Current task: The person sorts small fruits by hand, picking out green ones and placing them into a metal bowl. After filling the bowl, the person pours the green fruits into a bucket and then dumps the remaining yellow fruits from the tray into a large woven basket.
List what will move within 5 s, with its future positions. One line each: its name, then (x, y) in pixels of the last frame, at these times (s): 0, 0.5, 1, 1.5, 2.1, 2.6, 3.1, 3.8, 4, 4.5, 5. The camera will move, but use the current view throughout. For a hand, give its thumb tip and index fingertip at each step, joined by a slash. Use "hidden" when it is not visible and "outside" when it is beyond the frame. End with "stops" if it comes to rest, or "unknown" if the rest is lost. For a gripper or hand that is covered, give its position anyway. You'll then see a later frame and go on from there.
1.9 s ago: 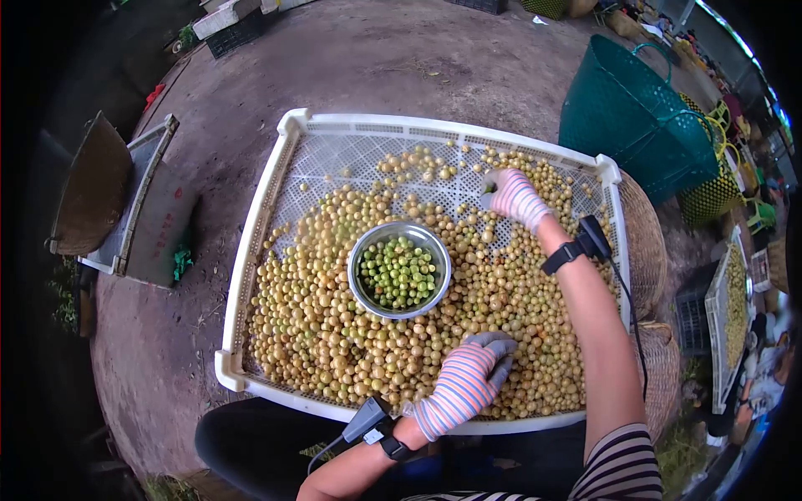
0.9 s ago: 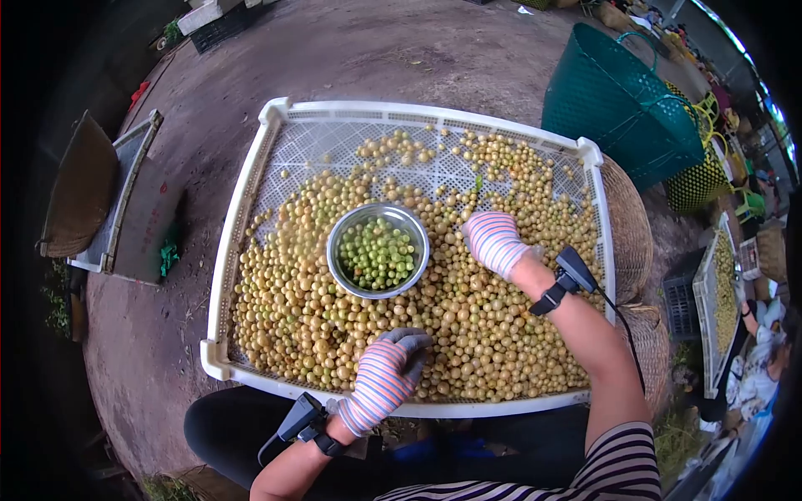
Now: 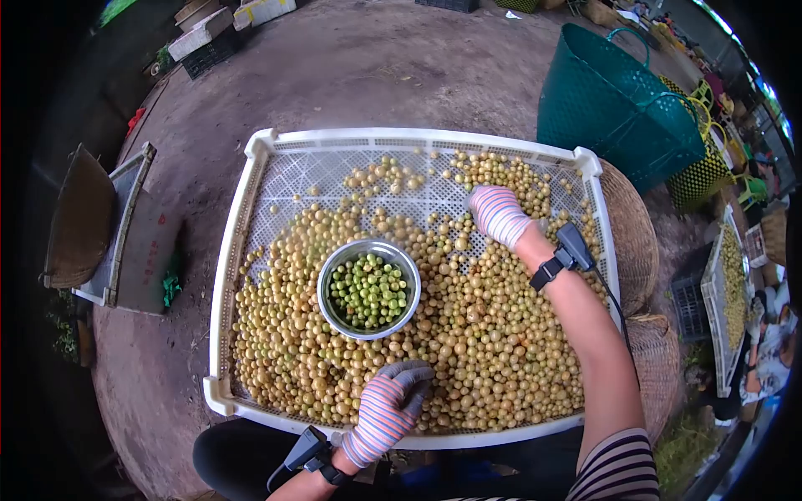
small green leaf: (472, 210) (472, 210) hidden hidden (424, 296) hidden hidden hidden hidden hidden hidden
left hand: (423, 387)/(429, 373) (427, 387)/(432, 374) (425, 388)/(430, 374) (436, 381)/(429, 354) (421, 376)/(410, 345) (428, 385)/(418, 354) (443, 397)/(441, 369) (443, 398)/(444, 372) (440, 397)/(441, 373) (443, 402)/(445, 376) (439, 403)/(441, 380)
right hand: (480, 210)/(479, 207) (507, 201)/(512, 200) (481, 211)/(488, 210) (457, 250)/(452, 244) (419, 311)/(428, 316) (445, 478)/(432, 460) (462, 278)/(464, 241) (485, 184)/(477, 175) (504, 193)/(494, 186) (510, 201)/(510, 199) (502, 218)/(502, 215)

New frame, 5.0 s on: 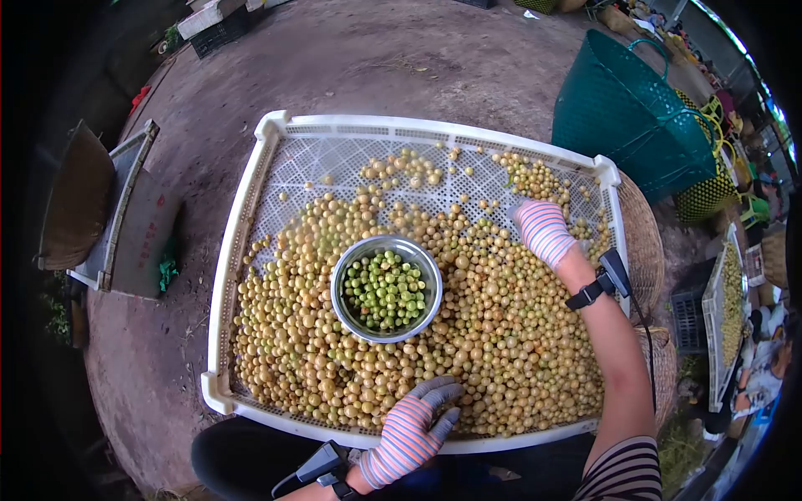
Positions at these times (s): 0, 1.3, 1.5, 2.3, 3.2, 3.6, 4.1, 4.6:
left hand: (458, 412)/(460, 388) (451, 407)/(450, 381) (457, 393)/(443, 361) (461, 391)/(461, 382) (459, 400)/(458, 377) stops
right hand: (523, 222)/(522, 219) (449, 224)/(455, 228) (442, 332)/(447, 332) (516, 187)/(517, 185) (556, 213)/(556, 195) (549, 214)/(549, 209) (530, 228)/(526, 223) (464, 251)/(456, 238)

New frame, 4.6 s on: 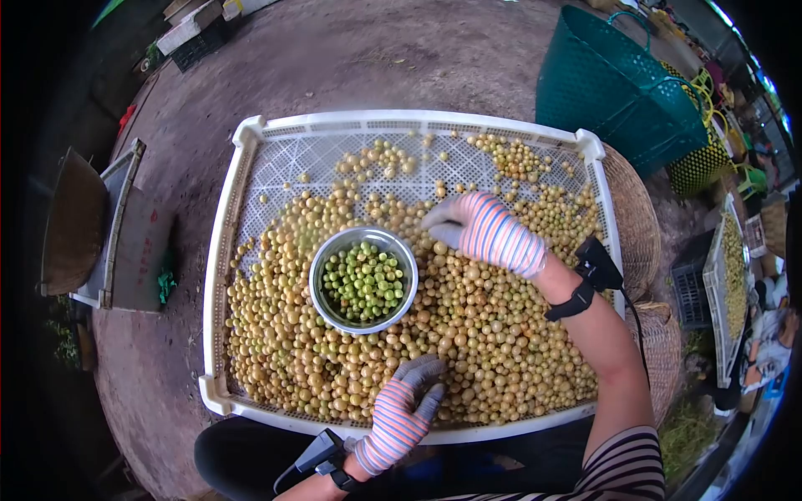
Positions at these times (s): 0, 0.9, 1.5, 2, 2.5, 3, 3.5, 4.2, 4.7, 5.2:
left hand: (439, 389)/(441, 367) (443, 385)/(443, 365) (440, 386)/(441, 364) (445, 386)/(446, 365) (450, 390)/(449, 371) (446, 388)/(447, 368) (435, 375)/(417, 338) (456, 378)/(461, 367) (386, 288)/(393, 270) (398, 287)/(397, 274)
right hand: (434, 236)/(426, 223) (541, 173)/(543, 166) (501, 151)/(503, 147) (479, 188)/(478, 185) (423, 226)/(422, 226) (495, 152)/(506, 150) (464, 300)/(479, 300) (461, 382)/(470, 381) (472, 461)/(476, 454) (488, 400)/(494, 400)

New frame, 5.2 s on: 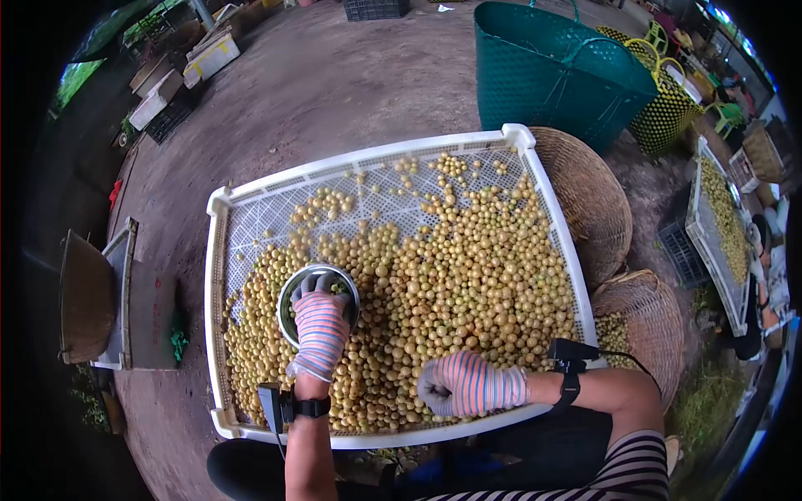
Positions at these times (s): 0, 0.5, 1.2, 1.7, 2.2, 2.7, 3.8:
metal bowl: (318, 304) (318, 304) (318, 304) (318, 304) (318, 304) (319, 308) (702, 452)
left hand: (347, 310)/(345, 300) (346, 317)/(343, 306) (309, 304)/(305, 296) (303, 361)/(302, 352) (389, 429)/(402, 413) (294, 350)/(276, 339) (405, 412)/(388, 369)
right hand: (430, 398)/(436, 396) (518, 207)/(519, 203) (381, 270)/(385, 269) (378, 347)/(387, 343) (455, 453)/(448, 417) (455, 352)/(458, 349) (697, 476)/(688, 479)

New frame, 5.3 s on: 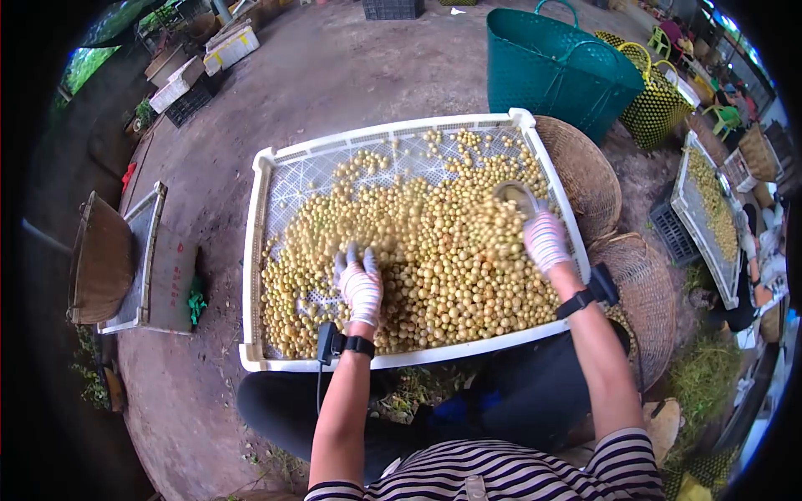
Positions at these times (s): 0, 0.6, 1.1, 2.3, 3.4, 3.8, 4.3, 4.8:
metal bowl: (514, 208) (442, 233) (449, 243) (684, 279) (423, 206) (439, 223) (650, 245) (681, 309)
left hand: (370, 254)/(351, 245) (385, 207)/(394, 198) (386, 243)/(383, 229) (344, 280)/(332, 262) (396, 197)/(393, 196) (336, 205)/(334, 191) (231, 259)/(237, 251) (642, 297)/(628, 281)
right hand: (533, 221)/(539, 207) (462, 236)/(457, 233) (468, 244)/(458, 236) (683, 294)/(695, 275) (435, 228)/(436, 224) (461, 226)/(453, 220) (657, 256)/(648, 245) (677, 325)/(669, 312)

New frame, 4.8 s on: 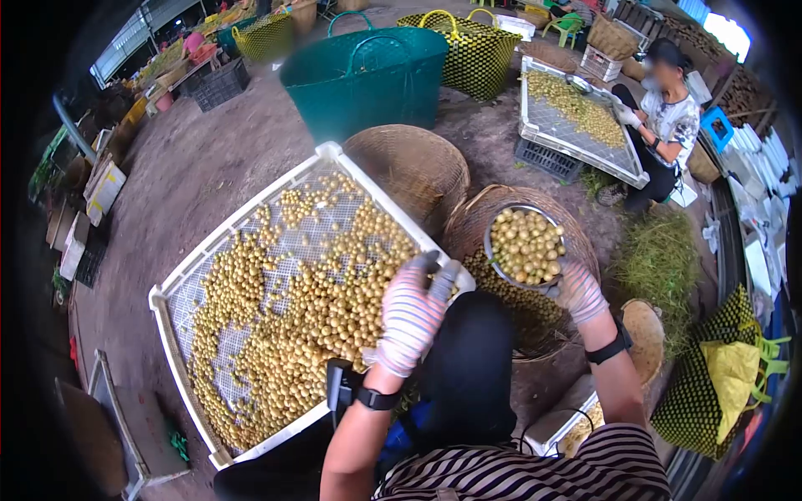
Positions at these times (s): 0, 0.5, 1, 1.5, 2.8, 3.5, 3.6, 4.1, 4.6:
metal bowl: (525, 245) (542, 248) (581, 281) (494, 382) (453, 385) stops
white plastic mesh tray: (298, 301) (298, 301) (298, 301) (300, 302) (312, 255) (355, 264) stops
left hand: (452, 268)/(436, 259) (474, 272)/(475, 283) (154, 411)/(154, 414) (186, 414)/(201, 415) (179, 345)/(176, 343) (195, 290)/(192, 288) (193, 290)/(191, 289) (199, 291)/(196, 292) (198, 292)/(196, 295)
right hand: (551, 255)/(539, 246) (556, 263)/(547, 260) (592, 288)/(591, 282) (501, 392)/(503, 387) (476, 265)/(475, 250) (507, 299)/(509, 292) (504, 297)/(507, 290) (400, 332)/(410, 297) (456, 297)/(462, 277)

